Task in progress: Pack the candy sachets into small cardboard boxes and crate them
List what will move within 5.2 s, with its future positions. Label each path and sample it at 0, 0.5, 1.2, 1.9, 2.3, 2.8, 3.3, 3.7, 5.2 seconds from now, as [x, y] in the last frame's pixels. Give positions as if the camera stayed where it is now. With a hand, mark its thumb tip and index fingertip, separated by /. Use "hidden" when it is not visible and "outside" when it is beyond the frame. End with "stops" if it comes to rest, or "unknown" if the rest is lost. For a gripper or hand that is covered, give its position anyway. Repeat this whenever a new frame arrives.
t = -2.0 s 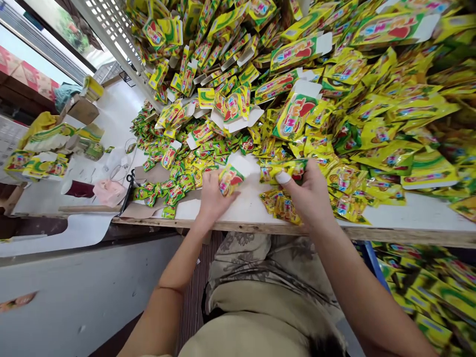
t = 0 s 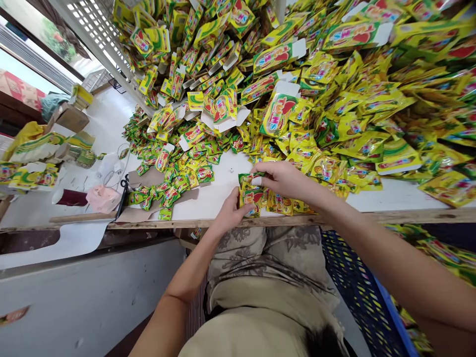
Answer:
left hand: [257, 204]/[252, 191] [260, 204]/[254, 192] [260, 206]/[250, 194] [245, 194]/[250, 191] [237, 194]/[243, 192] [229, 192]/[237, 192] [240, 194]/[240, 190] [238, 189]/[237, 188] [207, 176]/[197, 171]
right hand: [254, 179]/[254, 182] [256, 176]/[253, 178] [259, 186]/[247, 190] [251, 186]/[250, 184] [247, 191]/[242, 188] [250, 189]/[244, 195] [250, 192]/[242, 192] [244, 187]/[246, 192] unknown

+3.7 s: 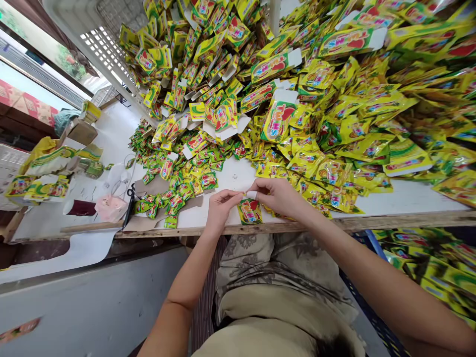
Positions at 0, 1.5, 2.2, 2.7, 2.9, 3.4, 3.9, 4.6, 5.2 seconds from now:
green candy sachet: hidden [206, 181] [227, 188] [234, 197] [235, 197] [234, 197] [242, 196] [244, 198] [278, 190]
yellow candy sachet: hidden hidden [256, 173] [243, 189] [244, 192] [249, 193] [247, 190] [248, 194] [274, 196]
left hand: [243, 195]/[242, 194] [212, 183]/[201, 178] [224, 189]/[218, 189] [234, 195]/[227, 197] [234, 197]/[228, 198] [234, 196]/[227, 199] [242, 195]/[234, 199] [241, 200]/[234, 205] [255, 174]/[246, 169]

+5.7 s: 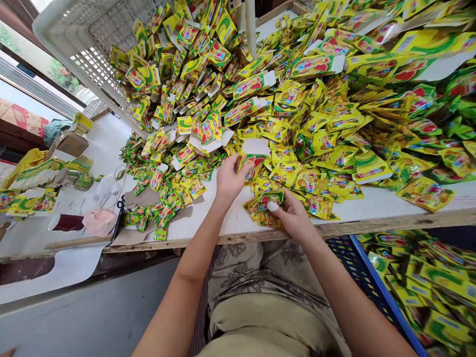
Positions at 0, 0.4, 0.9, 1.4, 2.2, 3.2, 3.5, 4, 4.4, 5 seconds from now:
small yellow-green candy box: [253, 161] [231, 214] [236, 220] [238, 218] [238, 220] [232, 221] [233, 221] [236, 222] stops
green candy sachet: [270, 199] [251, 196] [239, 201] [242, 198] [241, 198] [228, 205] [228, 205] [231, 207] hidden hidden
yellow candy sachet: [265, 205] [252, 190] hidden hidden hidden hidden hidden hidden hidden hidden
left hand: [253, 166]/[248, 161] [232, 215]/[232, 209] [236, 217]/[234, 209] [235, 214]/[236, 207] [235, 217]/[238, 209] [232, 219]/[233, 207] [233, 218]/[235, 207] [238, 219]/[238, 209] [239, 220]/[238, 209] [244, 221]/[239, 216]
right hand: [266, 202]/[267, 192] [246, 200]/[250, 194] [242, 200]/[245, 195] [245, 195]/[249, 191] [242, 199]/[245, 192] [242, 200]/[229, 202] [239, 199]/[235, 200] [242, 199]/[232, 201] [244, 206]/[236, 212] [245, 202]/[244, 206]

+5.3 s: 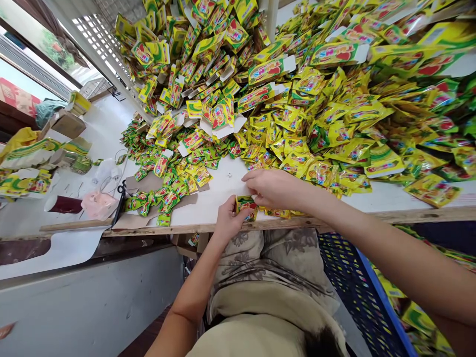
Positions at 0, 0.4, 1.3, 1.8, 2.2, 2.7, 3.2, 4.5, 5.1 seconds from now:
small yellow-green candy box: [246, 207] [246, 208] [246, 207] [246, 208] [245, 206] [245, 204] [244, 208] [248, 209] [259, 208]
left hand: [252, 209]/[246, 206] [253, 209]/[248, 203] [253, 209]/[248, 199] [253, 209]/[248, 198] [256, 211]/[247, 198] [255, 211]/[246, 195] [240, 198]/[243, 194] [243, 205]/[242, 200] [236, 207]/[237, 196]
right hand: [257, 194]/[255, 195] [257, 195]/[250, 192] [259, 195]/[248, 196] [254, 195]/[242, 199] [256, 191]/[245, 187] [251, 191]/[251, 195] [245, 200]/[247, 193] [253, 200]/[252, 200] [280, 201]/[271, 200]

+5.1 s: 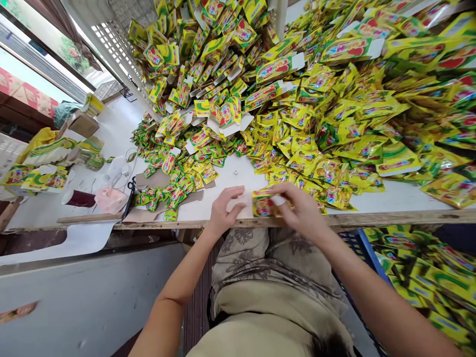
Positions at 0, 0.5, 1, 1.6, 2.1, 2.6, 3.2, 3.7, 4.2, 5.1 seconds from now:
yellow candy sachet: hidden hidden [260, 166] [254, 187] [246, 188] [242, 190] [248, 192] [258, 193] [270, 180] [252, 181]
green candy sachet: hidden hidden hidden [206, 167] [234, 193] [250, 187] [253, 189] [261, 190] [272, 178] [252, 179]
small yellow-green candy box: hidden hidden hidden hidden hidden hidden hidden [218, 117] [232, 184] [247, 198]
small yellow candy box with open flap: hidden hidden hidden hidden hidden hidden hidden [226, 115] [227, 128] [224, 150]
left hand: [241, 202]/[243, 191] [213, 175]/[207, 168] [222, 149]/[214, 143] [216, 166]/[212, 164] [235, 182]/[243, 191] [247, 186]/[248, 184] [256, 196]/[250, 192] [218, 135]/[207, 138] [233, 193]/[231, 178] [250, 206]/[246, 187]
right hand: [286, 196]/[277, 195] [307, 192]/[300, 189] [267, 157]/[259, 158] [258, 184]/[260, 184] [249, 183]/[254, 184] [254, 182]/[259, 183] [247, 196]/[256, 192] [257, 192]/[260, 189] [265, 182]/[269, 175] [264, 183]/[256, 180]

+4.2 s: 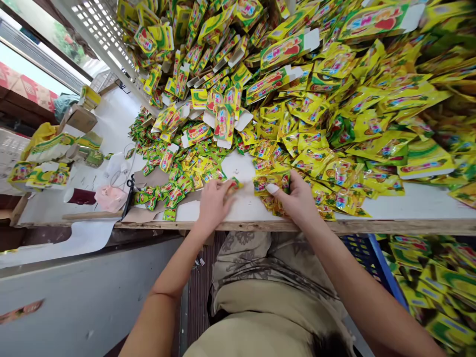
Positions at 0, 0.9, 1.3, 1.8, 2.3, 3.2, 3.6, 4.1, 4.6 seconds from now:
yellow candy sachet: [271, 183] [252, 184] [248, 184] [245, 181] [242, 189] [244, 194] hidden hidden hidden
green candy sachet: [274, 180] [252, 182] [249, 182] [244, 179] [242, 187] [243, 192] hidden hidden hidden
small yellow-green candy box: [231, 186] [246, 202] [246, 199] [242, 201] [244, 209] stops
small yellow candy box with open flap: [224, 126] [222, 150] stops
left hand: [231, 195]/[230, 180] [249, 209]/[245, 189] [257, 203]/[244, 184] [250, 195]/[240, 185] [249, 202]/[243, 190] [251, 202]/[247, 194] [250, 202]/[245, 196] [251, 206]/[245, 197] [245, 205]/[247, 197]
right hand: [266, 185]/[271, 177] [264, 186]/[256, 183] [253, 187]/[258, 185] [249, 179]/[250, 177] [252, 186]/[244, 183] [256, 184]/[245, 188] [254, 191]/[245, 198] [256, 185]/[246, 182] [245, 196]/[250, 193]

